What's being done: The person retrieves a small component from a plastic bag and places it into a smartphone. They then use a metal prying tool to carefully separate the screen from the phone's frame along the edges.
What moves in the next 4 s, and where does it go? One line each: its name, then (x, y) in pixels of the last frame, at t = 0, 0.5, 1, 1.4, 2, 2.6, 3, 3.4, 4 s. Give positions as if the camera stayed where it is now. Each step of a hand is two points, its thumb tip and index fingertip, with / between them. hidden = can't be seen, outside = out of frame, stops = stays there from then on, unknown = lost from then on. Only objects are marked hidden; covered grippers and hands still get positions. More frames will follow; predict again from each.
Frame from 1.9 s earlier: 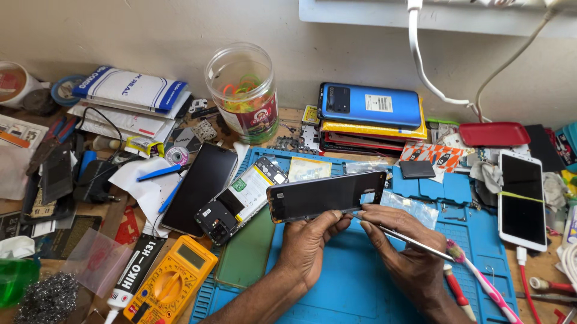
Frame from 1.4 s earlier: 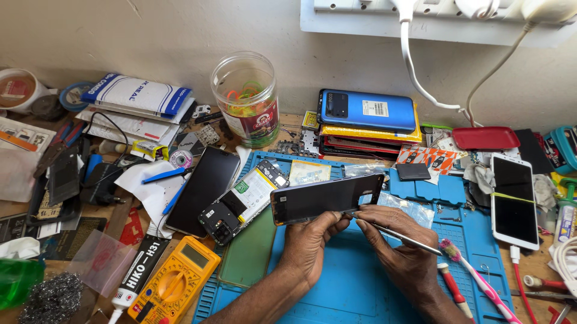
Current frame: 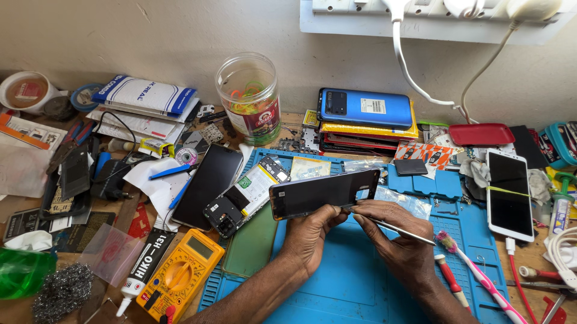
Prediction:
dark phone back cover: (325, 194) (324, 195) (324, 192) (324, 192) (326, 193) (326, 193) (326, 192) (327, 190) (342, 183)
metal tweezers: (395, 229) (394, 231) (397, 226) (395, 225) (395, 227) (396, 226) (399, 232) (420, 213) (418, 218)
left hand: (337, 210)/(338, 206) (336, 209)/(336, 200) (337, 209)/(337, 205) (336, 208)/(337, 209) (338, 209)/(338, 208) (337, 209)/(337, 208) (334, 207)/(337, 209) (335, 207)/(339, 210) (346, 207)/(349, 195)
right hand: (359, 222)/(358, 209) (357, 221)/(358, 209) (360, 220)/(360, 208) (360, 220)/(359, 209) (360, 221)/(359, 212) (360, 220)/(358, 211) (364, 223)/(361, 211) (392, 202)/(400, 178) (383, 199)/(388, 183)

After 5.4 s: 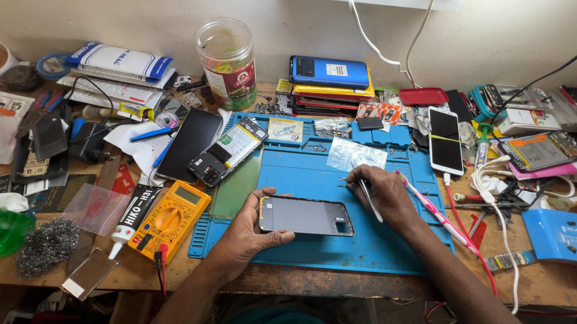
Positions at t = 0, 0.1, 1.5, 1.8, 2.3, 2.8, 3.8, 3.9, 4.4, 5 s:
dark phone back cover: (306, 217) (307, 217) (326, 219) (325, 213) (324, 212) (323, 212) (321, 213) (321, 213) stops
metal tweezers: (369, 198) (371, 195) (377, 209) (371, 200) (357, 198) (352, 199) (347, 203) (347, 203) (349, 201) (366, 201)
left hand: (289, 234)/(276, 191) (290, 234)/(277, 191) (304, 242)/(282, 198) (306, 232)/(282, 202) stops
right hand: (352, 186)/(351, 181) (352, 186)/(352, 181) (351, 199)/(350, 192) (346, 200)/(346, 192) (332, 199)/(335, 190) (330, 200)/(331, 191) (328, 204)/(326, 194) (328, 203)/(326, 195) (331, 205)/(328, 196) (343, 202)/(342, 197)

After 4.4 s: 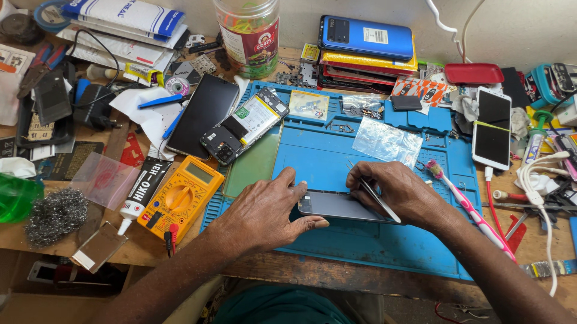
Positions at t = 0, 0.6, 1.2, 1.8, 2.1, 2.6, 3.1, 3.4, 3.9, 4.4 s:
metal tweezers: (376, 194) (395, 197) (375, 196) (381, 196) (374, 199) stops
right hand: (355, 197)/(352, 187) (368, 195)/(367, 189) (356, 198)/(353, 189) (361, 200)/(355, 188) (358, 197)/(354, 190) stops

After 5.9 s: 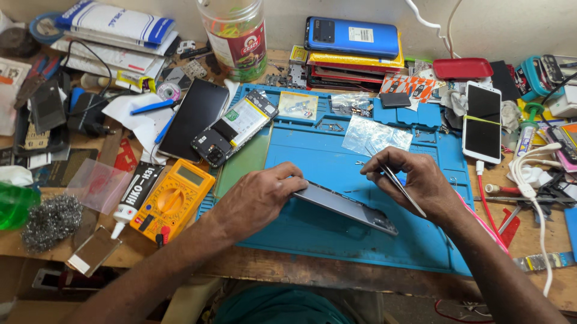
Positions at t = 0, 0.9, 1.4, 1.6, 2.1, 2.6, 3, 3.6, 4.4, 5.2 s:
dark phone back cover: (344, 207) (341, 209) (340, 209) (340, 209) (338, 209) (338, 210) (339, 210) (340, 213) (339, 231) (340, 233)
metal tweezers: (401, 189) (385, 200) (374, 205) (374, 204) (366, 205) (365, 203) (365, 203) (393, 206) (375, 220) (377, 216)
tiny thin side-button strip: (350, 192) hidden hidden hidden hidden hidden hidden hidden (345, 206) hidden
left hand: (290, 191)/(307, 185) (285, 200)/(300, 191) (285, 200)/(301, 191) (285, 201)/(300, 192) (284, 202)/(300, 192) (285, 201)/(300, 192) (283, 202)/(299, 193) (284, 204)/(299, 193) (337, 206)/(336, 201) (342, 209)/(336, 203)
right hand: (373, 181)/(366, 173) (360, 197)/(361, 187) (351, 203)/(350, 189) (348, 202)/(349, 188) (348, 203)/(345, 190) (347, 203)/(342, 188) (346, 202)/(342, 189) (364, 205)/(363, 195) (355, 214)/(357, 203) (355, 213)/(357, 202)

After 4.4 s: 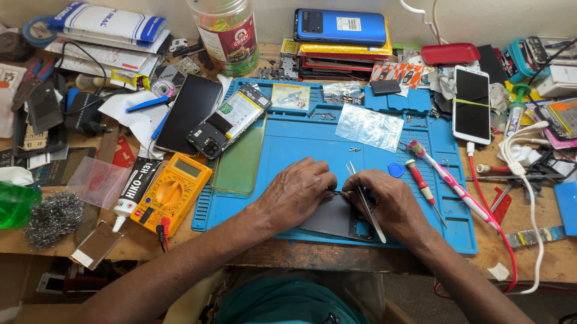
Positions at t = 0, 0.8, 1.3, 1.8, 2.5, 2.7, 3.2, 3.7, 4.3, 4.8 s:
dark phone back cover: (332, 217) (333, 219) (332, 220) (332, 220) (326, 212) (324, 211) (324, 211) (324, 211) (316, 218) (316, 218)
metal tweezers: (367, 204) (368, 201) (368, 200) (366, 199) (406, 201) (391, 193) (386, 186) (390, 193) (382, 232) (400, 219)
left hand: (329, 192)/(327, 188) (334, 195)/(328, 190) (333, 196)/(330, 191) (332, 193)/(329, 189) (317, 186)/(318, 189) (318, 187)/(318, 191) (320, 189)/(318, 192) (321, 190)/(319, 191) (325, 180)/(318, 184) (329, 191)/(324, 190)
right hand: (348, 200)/(348, 189) (347, 199)/(349, 189) (348, 199)/(347, 189) (350, 199)/(346, 187) (375, 188)/(363, 177) (359, 200)/(353, 188) (354, 194)/(351, 190) (356, 201)/(351, 193) (355, 217)/(349, 202) (362, 200)/(359, 186)

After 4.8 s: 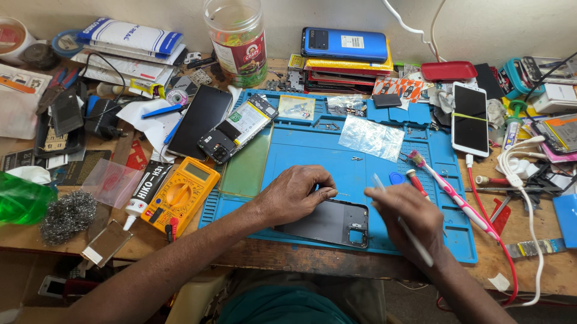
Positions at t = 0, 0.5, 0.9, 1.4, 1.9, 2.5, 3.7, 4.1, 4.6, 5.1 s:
dark phone back cover: (324, 222) (327, 219) (325, 221) (325, 221) (328, 222) (329, 222) (331, 222) (326, 214) (326, 206) (326, 207)
metal tweezers: (404, 223) (382, 215) (378, 219) (368, 219) (366, 216) (370, 212) (361, 211) (364, 201) (369, 197) (367, 197)
left hand: (335, 196)/(330, 195) (334, 210)/(331, 191) (303, 239)/(313, 203) (306, 239)/(316, 202) (318, 239)/(325, 199) (321, 244)/(325, 201) (330, 196)/(327, 194) (331, 188)/(328, 187) (337, 193)/(328, 195) (338, 193)/(329, 196)
right hand: (368, 205)/(365, 191) (358, 201)/(358, 190) (354, 207)/(354, 202) (343, 207)/(349, 203) (342, 206)/(350, 202) (345, 205)/(349, 197) (343, 203)/(349, 195) (341, 195)/(348, 189) stops

